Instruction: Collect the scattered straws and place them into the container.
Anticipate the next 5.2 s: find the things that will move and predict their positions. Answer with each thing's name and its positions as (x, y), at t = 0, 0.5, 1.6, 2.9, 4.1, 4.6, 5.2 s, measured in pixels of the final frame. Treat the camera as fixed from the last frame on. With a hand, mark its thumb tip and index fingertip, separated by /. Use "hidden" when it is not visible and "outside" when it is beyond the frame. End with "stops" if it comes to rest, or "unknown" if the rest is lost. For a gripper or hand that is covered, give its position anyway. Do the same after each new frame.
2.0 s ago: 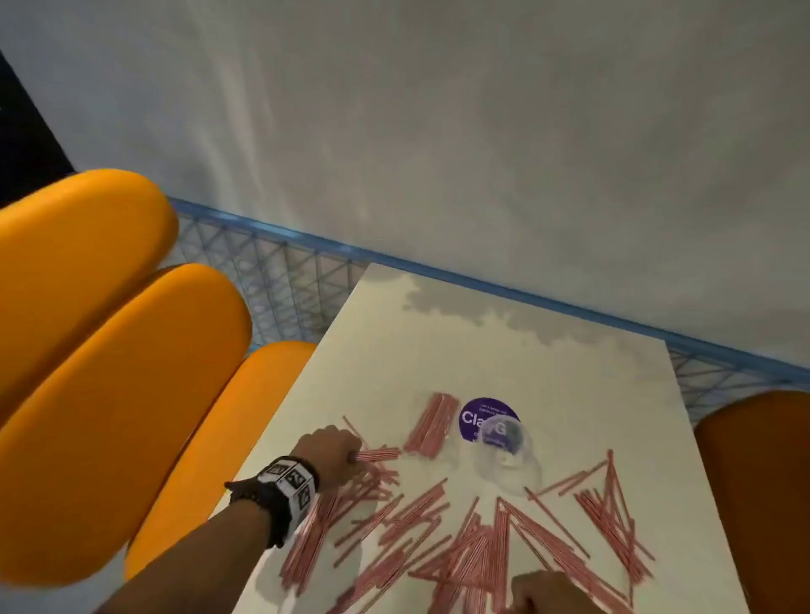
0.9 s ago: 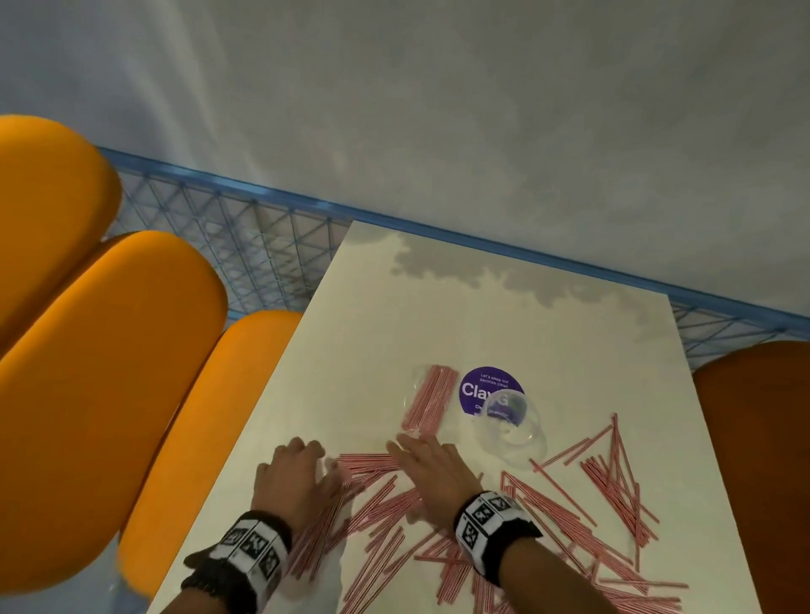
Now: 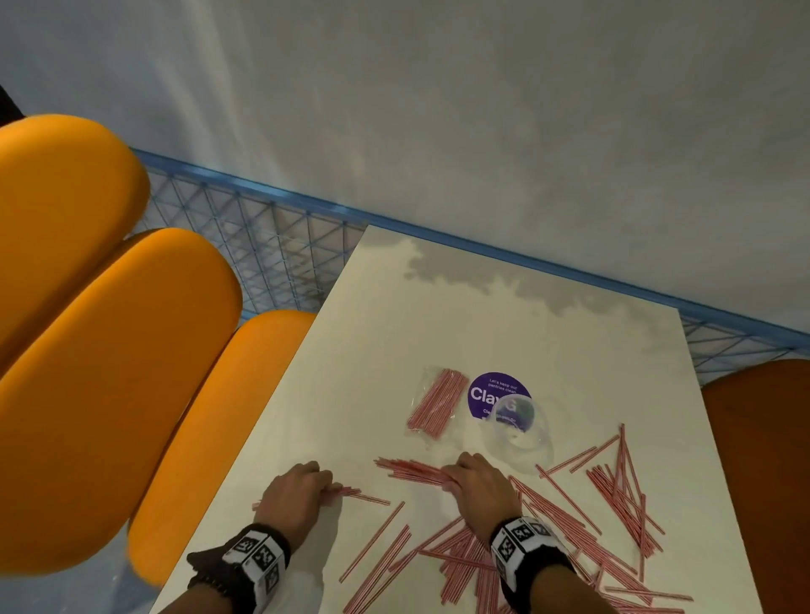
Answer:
bunch of red straws: (424, 473) (404, 479) (411, 475) (572, 455) (539, 504) (542, 434) (536, 424)
left hand: (337, 485)/(331, 496) (381, 519)/(386, 483) (396, 479)/(401, 464) (445, 417)/(500, 451) (531, 506)/(510, 525) (531, 465)/(521, 384) (454, 484)/(446, 491)
right hand: (445, 478)/(440, 472) (408, 479)/(410, 461) (431, 492)/(421, 474) (536, 398)/(562, 461) (552, 442)/(576, 503) (562, 392)/(568, 417) (530, 523)/(538, 544)

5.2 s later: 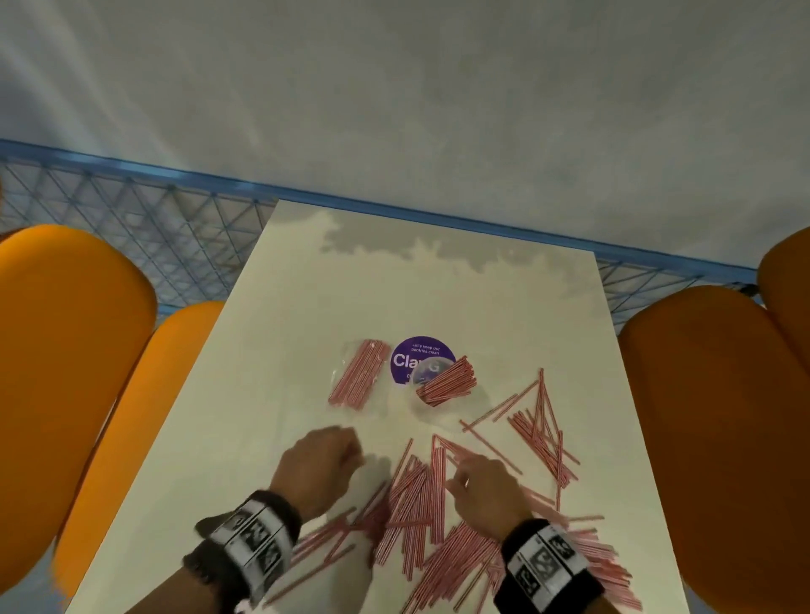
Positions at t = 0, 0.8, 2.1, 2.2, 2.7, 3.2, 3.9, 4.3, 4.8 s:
bunch of red straws: (410, 506) (381, 465) (349, 494) (348, 493) (348, 485) (374, 474) (367, 428) (362, 458) (388, 483)
left hand: (365, 452)/(356, 461) (297, 554)/(304, 557) (317, 534)/(338, 503) (314, 536)/(336, 508) (331, 512)/(339, 498) (355, 476)/(354, 468) (325, 385)/(367, 411) (331, 385)/(408, 407) (410, 492)/(358, 512)
right hand: (449, 476)/(456, 494) (385, 465)/(396, 445) (361, 500)/(364, 476) (373, 499)/(365, 481) (380, 502)/(365, 477) (385, 469)/(400, 458) (355, 405)/(383, 454) (350, 380)/(361, 422) (394, 416)/(387, 468)

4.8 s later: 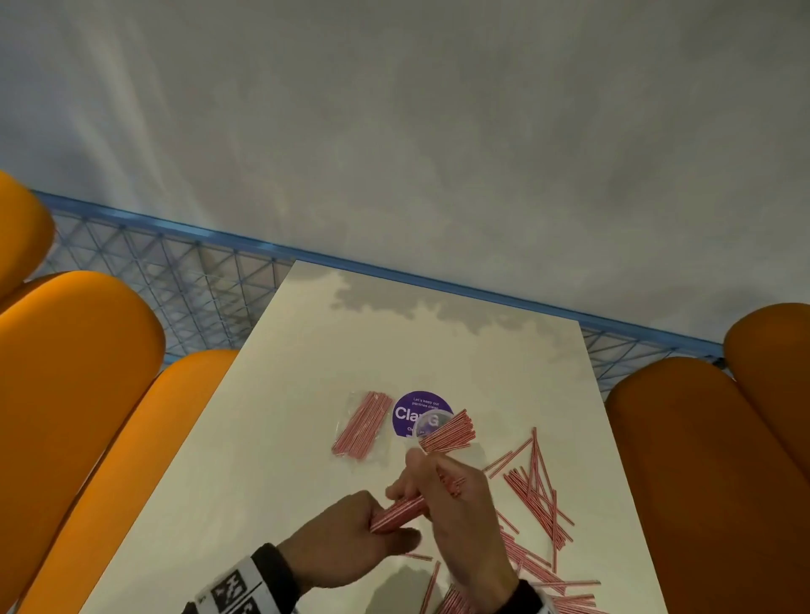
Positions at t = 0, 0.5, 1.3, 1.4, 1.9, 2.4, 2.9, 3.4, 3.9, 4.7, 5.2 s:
bunch of red straws: (410, 508) (452, 480) (440, 439) (451, 435) hidden hidden hidden hidden hidden hidden hidden
bunch of red straws: (456, 601) (456, 601) (456, 601) (456, 601) (475, 611) outside (428, 565) (407, 557) (404, 558) (436, 531) (480, 454)
left hand: (420, 530)/(373, 546) (464, 500)/(440, 493) (453, 468)/(436, 406) (456, 463)/(431, 396) outside (386, 555)/(382, 551) outside/(400, 556) (376, 564)/(388, 544) (386, 564)/(386, 551) (401, 494)/(385, 499) (369, 444)/(419, 477)
right hand: (413, 450)/(405, 498) (460, 438)/(478, 478) (448, 418)/(445, 419) (470, 397)/(468, 407) outside (434, 611)/(426, 603) (419, 583)/(412, 534) (418, 569)/(406, 551) (417, 578)/(405, 556) (423, 512)/(447, 514) (435, 418)/(466, 483)

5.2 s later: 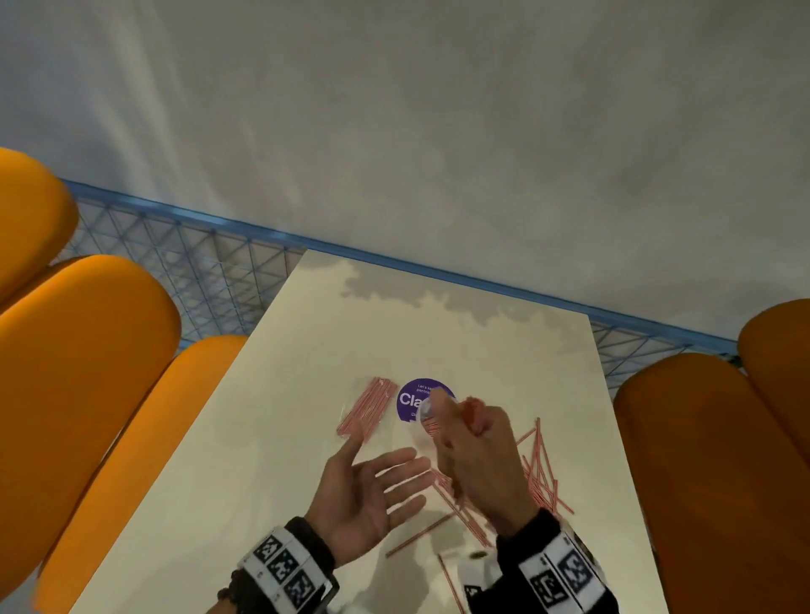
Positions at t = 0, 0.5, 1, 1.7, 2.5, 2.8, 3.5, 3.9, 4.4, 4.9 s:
bunch of red straws: (466, 418) (414, 492) (449, 460) (456, 417) hidden hidden hidden hidden hidden hidden
bunch of red straws: (539, 481) (539, 481) (539, 481) (522, 486) (503, 492) (522, 506) (533, 524) (538, 518) (521, 509) (514, 502)
left hand: (369, 421)/(418, 455) (397, 427)/(444, 465) (454, 484)/(436, 479) (461, 445)/(437, 381) (500, 461)/(496, 449) (488, 454)/(490, 451) (524, 510)/(532, 499) (525, 515)/(539, 461) (507, 504)/(510, 468) (494, 493)/(505, 475)
right hand: (432, 393)/(459, 457) (463, 392)/(453, 463) (466, 420)/(478, 459) (487, 391)/(484, 385) (515, 468)/(523, 466) (546, 472)/(544, 473) (548, 542)/(562, 496) (553, 546)/(557, 508) (563, 530)/(556, 520) (529, 518)/(529, 485)

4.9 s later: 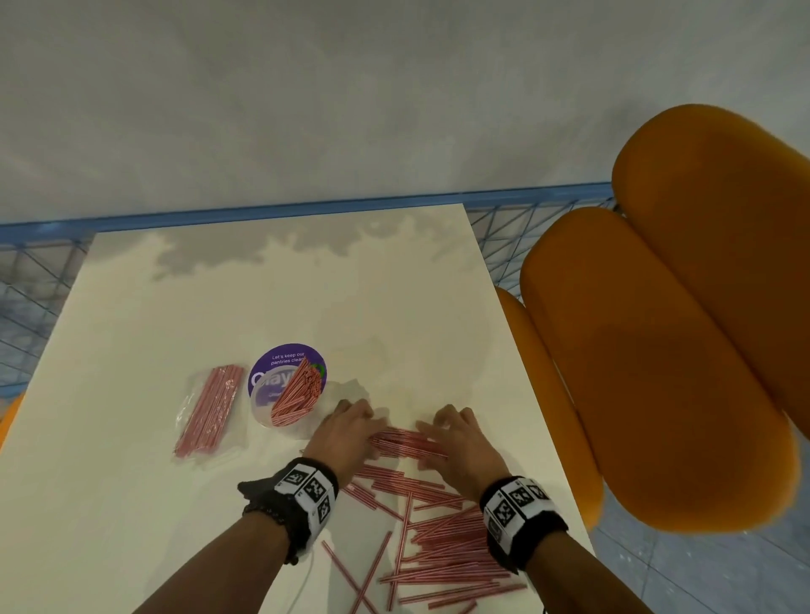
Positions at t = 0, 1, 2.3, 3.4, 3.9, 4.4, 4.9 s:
bunch of red straws: (406, 444) (418, 452) (402, 465) (360, 477) (345, 425) (280, 431) (146, 493)
left hand: (378, 447)/(389, 421) (384, 454)/(393, 428) (380, 478)/(386, 453) (328, 490)/(326, 481) (231, 505)/(166, 525) (227, 460)/(245, 500) (89, 429)/(182, 421)
right hand: (417, 460)/(414, 423) (455, 454)/(455, 430) (415, 466)/(407, 445) (369, 492)/(397, 468) (324, 435)/(371, 457) (257, 377)/(265, 440) (152, 502)/(161, 543)

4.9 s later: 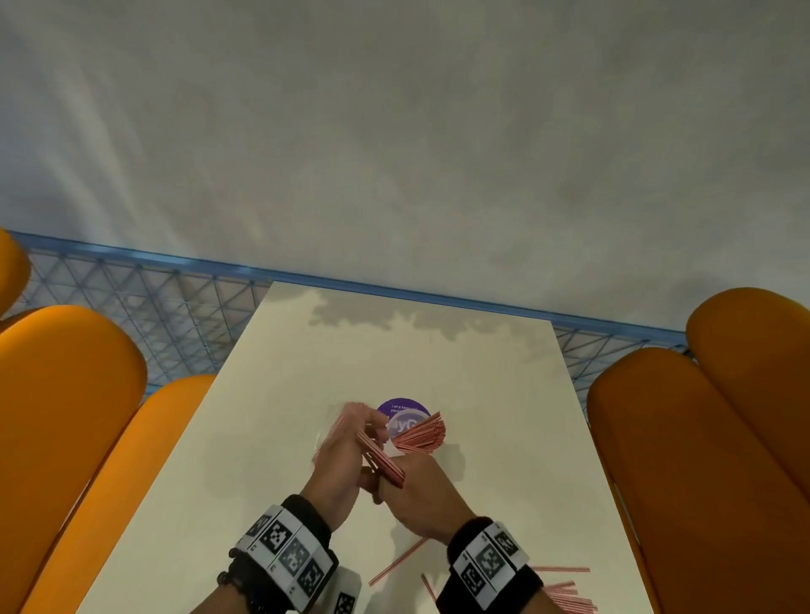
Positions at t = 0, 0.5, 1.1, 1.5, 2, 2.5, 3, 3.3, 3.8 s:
bunch of red straws: (382, 461) (442, 437) (410, 462) (402, 464) (408, 490) (420, 415) (414, 430) (410, 437) (422, 430)
left hand: (368, 407)/(391, 423) (360, 438)/(409, 477) (352, 436)/(415, 470) (353, 421)/(417, 442) (404, 511)/(370, 534) (420, 470)/(399, 404) (419, 446)/(417, 408) (422, 469)/(411, 412) (419, 458)/(399, 396)
right hand: (366, 473)/(377, 502) (414, 397)/(427, 443) (390, 396)/(410, 450) (380, 406)/(401, 462) (416, 436)/(409, 464) (438, 373)/(452, 398) (410, 414)/(413, 414) (419, 413)/(423, 421) (448, 410)/(452, 411)

